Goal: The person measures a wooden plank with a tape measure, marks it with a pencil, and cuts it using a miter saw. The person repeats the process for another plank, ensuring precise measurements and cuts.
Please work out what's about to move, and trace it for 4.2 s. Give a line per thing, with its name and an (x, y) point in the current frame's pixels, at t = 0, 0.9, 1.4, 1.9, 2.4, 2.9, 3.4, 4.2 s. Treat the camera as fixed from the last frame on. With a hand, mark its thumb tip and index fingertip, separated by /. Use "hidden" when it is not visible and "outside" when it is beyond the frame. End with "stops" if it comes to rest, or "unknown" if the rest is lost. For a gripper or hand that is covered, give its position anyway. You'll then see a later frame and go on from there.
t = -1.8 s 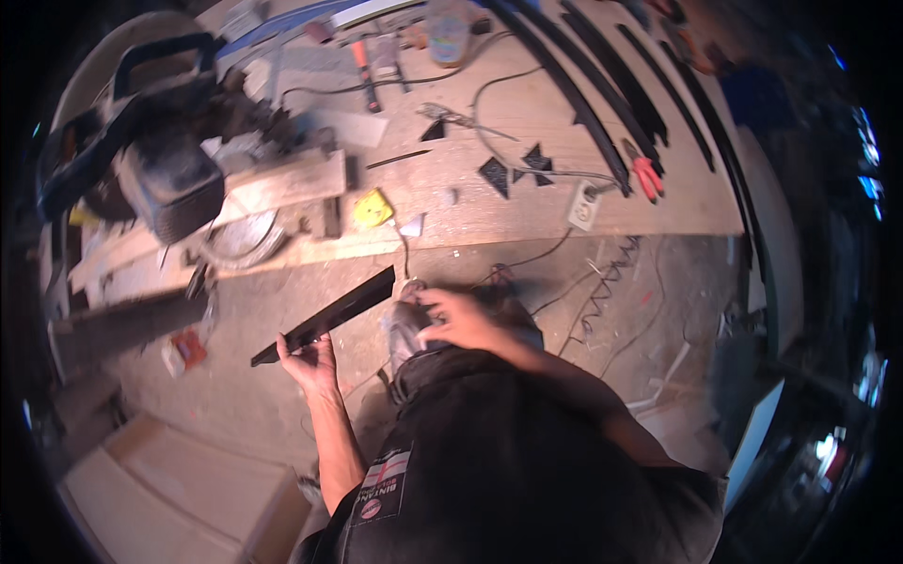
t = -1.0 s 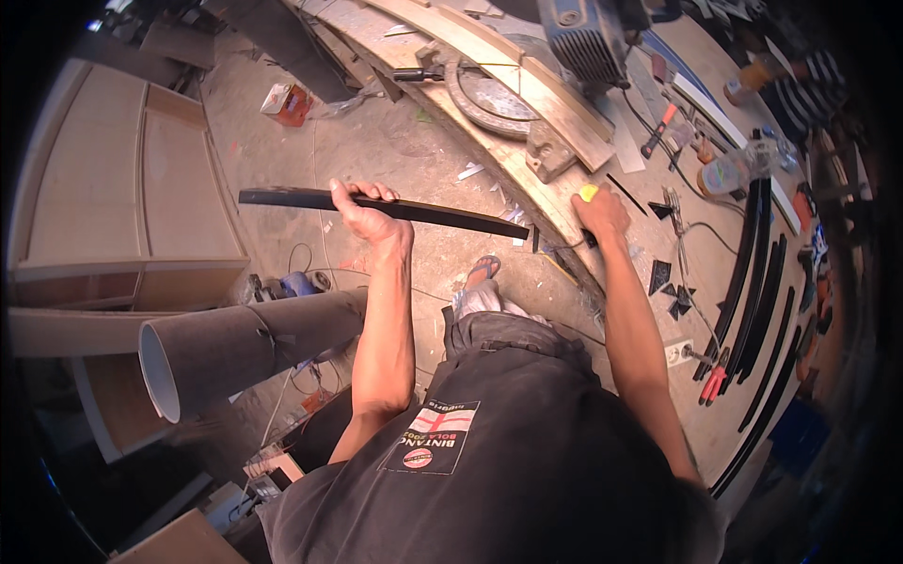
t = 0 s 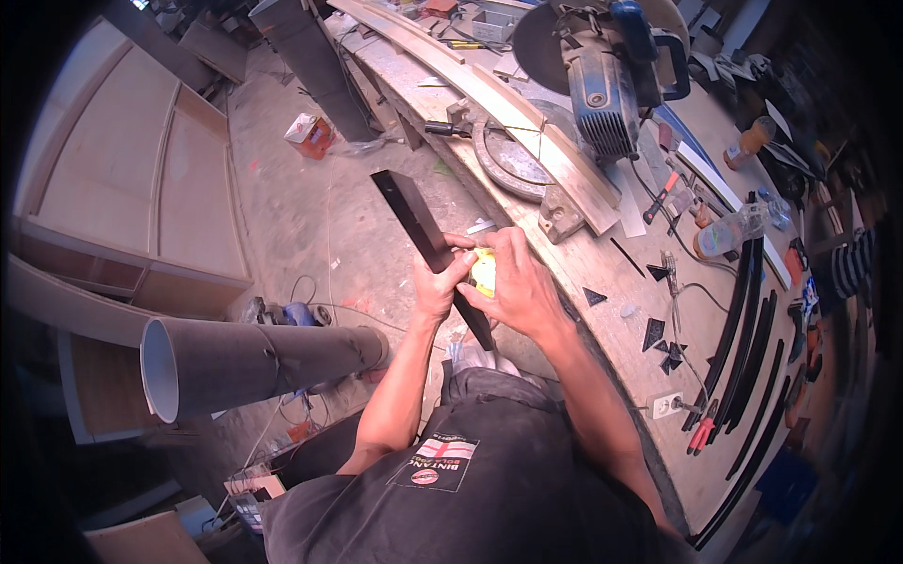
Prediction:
black mitered frame strip: (436, 255) (434, 242) (449, 229) (452, 229) (425, 239) stops
yellow tape measure: (484, 272) (551, 340) (553, 334) (552, 335) (585, 334) (582, 330) stops
left hand: (472, 257)/(466, 243) (399, 200)/(433, 216) (432, 192)/(451, 208) (430, 179)/(451, 205) (367, 177)/(390, 185) (366, 181)/(389, 190) (366, 184)/(390, 199) (375, 182)/(385, 194)
right hand: (466, 288)/(488, 238) (547, 335)/(540, 324) (548, 330)/(542, 319) (543, 333)/(542, 320) (568, 335)/(570, 321) stops

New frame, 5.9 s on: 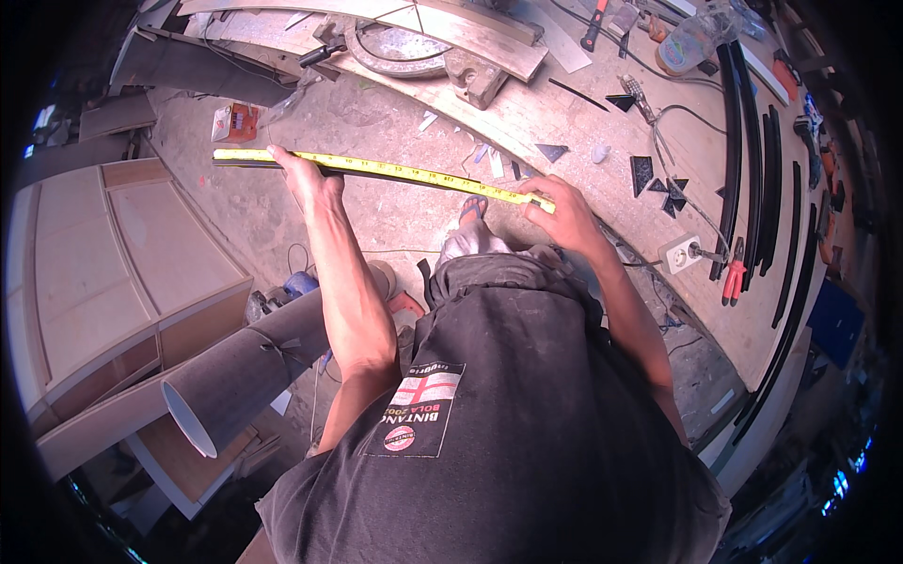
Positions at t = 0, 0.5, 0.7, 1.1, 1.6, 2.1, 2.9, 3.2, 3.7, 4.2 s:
black mitered frame strip: (348, 172) (349, 172) (349, 173) (350, 173) (350, 174) (349, 175) (349, 172) (343, 160) (329, 149) (293, 159)
left hand: (268, 146)/(293, 150) (269, 147)/(294, 150) (268, 147)/(294, 150) (270, 145)/(297, 150) (271, 144)/(300, 151) (274, 143)/(304, 156) (288, 145)/(318, 157) (289, 146)/(329, 151) (295, 147)/(328, 128) (266, 168)/(314, 144)

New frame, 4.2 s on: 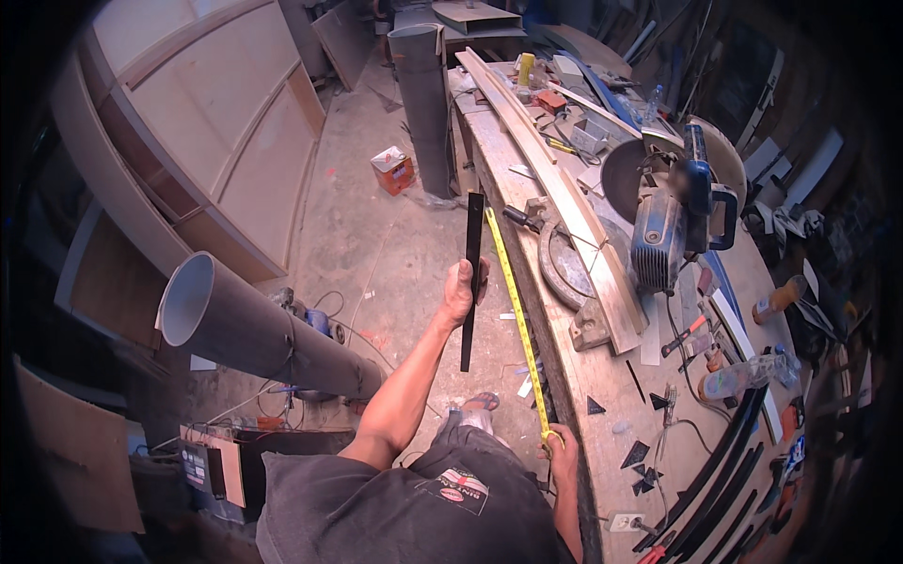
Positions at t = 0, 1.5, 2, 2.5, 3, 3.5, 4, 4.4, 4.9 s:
black mitered frame strip: (471, 275) (472, 263) (479, 256) (452, 243) (454, 243) (454, 241) (455, 239) (456, 238) (418, 259)
yellow tape measure: (552, 439) (542, 455) (542, 457) (541, 457) (537, 459) (537, 458) (537, 460) (537, 460) (596, 405)
left hand: (461, 264)/(484, 278) (468, 277)/(480, 265) (477, 275)/(480, 257) (456, 265)/(468, 239) (451, 266)/(464, 240) (449, 265)/(462, 237) (452, 265)/(462, 238) (452, 263)/(463, 236) (396, 230)/(425, 237)
right hand: (551, 436)/(548, 427) (531, 454)/(538, 442) (531, 455)/(537, 444) (528, 456)/(534, 444) (524, 457)/(531, 445) (524, 456)/(532, 444) (523, 457)/(532, 445) (525, 457)/(531, 445) (582, 403)/(602, 393)

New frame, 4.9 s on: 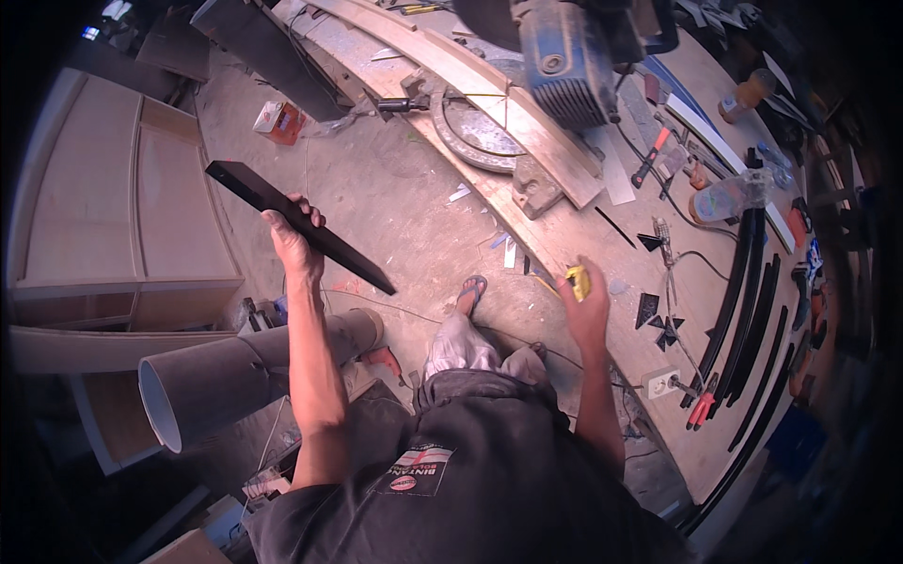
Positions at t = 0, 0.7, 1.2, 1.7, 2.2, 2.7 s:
black mitered frame strip: (302, 226) (345, 165) (350, 151) (342, 99) (350, 83) (372, 51)
yellow tape measure: (577, 281) (592, 235) stops
left hand: (259, 217)/(299, 197) (277, 163)/(311, 163) (289, 147)/(318, 148) (313, 119)/(322, 121) (327, 99)/(335, 100) (354, 37)/(362, 47)
right hand: (562, 279)/(581, 258) (585, 241)/(606, 231) (392, 118)/(405, 118) (358, 62)/(376, 55) (363, 47)/(389, 48) (411, 75)/(416, 81)

